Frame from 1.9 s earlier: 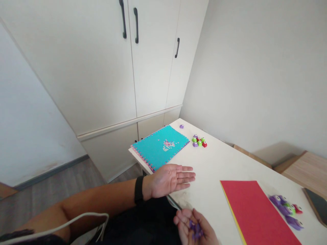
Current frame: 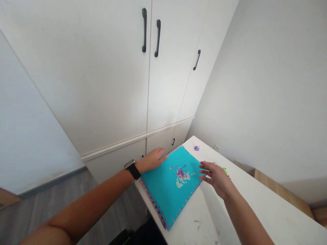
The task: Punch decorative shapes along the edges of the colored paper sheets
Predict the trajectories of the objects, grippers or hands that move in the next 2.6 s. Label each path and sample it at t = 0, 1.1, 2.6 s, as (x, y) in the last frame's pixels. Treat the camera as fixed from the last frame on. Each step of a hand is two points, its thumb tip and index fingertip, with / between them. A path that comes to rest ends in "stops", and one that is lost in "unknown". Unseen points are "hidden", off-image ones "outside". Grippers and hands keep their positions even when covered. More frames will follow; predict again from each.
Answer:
left hand: (169, 158)/(170, 152) (172, 173)/(176, 159) outside/(253, 231)
right hand: (202, 163)/(201, 164) outside/(241, 224) unknown

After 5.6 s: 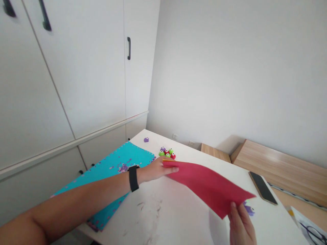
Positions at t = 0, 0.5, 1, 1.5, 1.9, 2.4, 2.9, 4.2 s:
red and yellow paper sheets: (209, 184) (193, 205) (191, 207) (193, 207) (193, 206) (191, 201) (177, 192) (180, 200)
purple craft punch: (236, 195) (236, 195) (236, 195) (236, 195) (236, 194) (212, 169) (177, 158) (174, 164)
left hand: (180, 171)/(181, 168) (170, 176)/(172, 166) (171, 179)/(173, 169) (171, 178)/(170, 173) (170, 177)/(172, 171) (171, 176)/(169, 176) (173, 177)/(170, 180) (173, 170)/(172, 173)
right hand: (234, 207)/(232, 196) (225, 204)/(221, 205) (226, 208)/(223, 207) (246, 199)/(251, 196) (236, 195)/(236, 191) (210, 169)/(211, 164) (176, 157)/(176, 155) (176, 169)/(172, 162)

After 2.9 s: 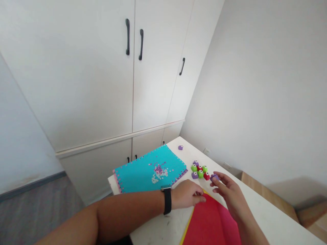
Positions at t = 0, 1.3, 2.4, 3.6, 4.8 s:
red and yellow paper sheets: (211, 223) (216, 239) (216, 243) outside (216, 244)
purple craft punch: (215, 179) (212, 186) (210, 187) (213, 192) (212, 192)
left hand: (207, 201)/(202, 202) (209, 192)/(207, 196) (211, 193)/(206, 192) (209, 194)/(208, 193) (207, 194)/(204, 191)
right hand: (214, 178)/(213, 174) (213, 193)/(209, 181) (209, 193)/(207, 181) (211, 198)/(208, 192) (211, 198)/(208, 187)

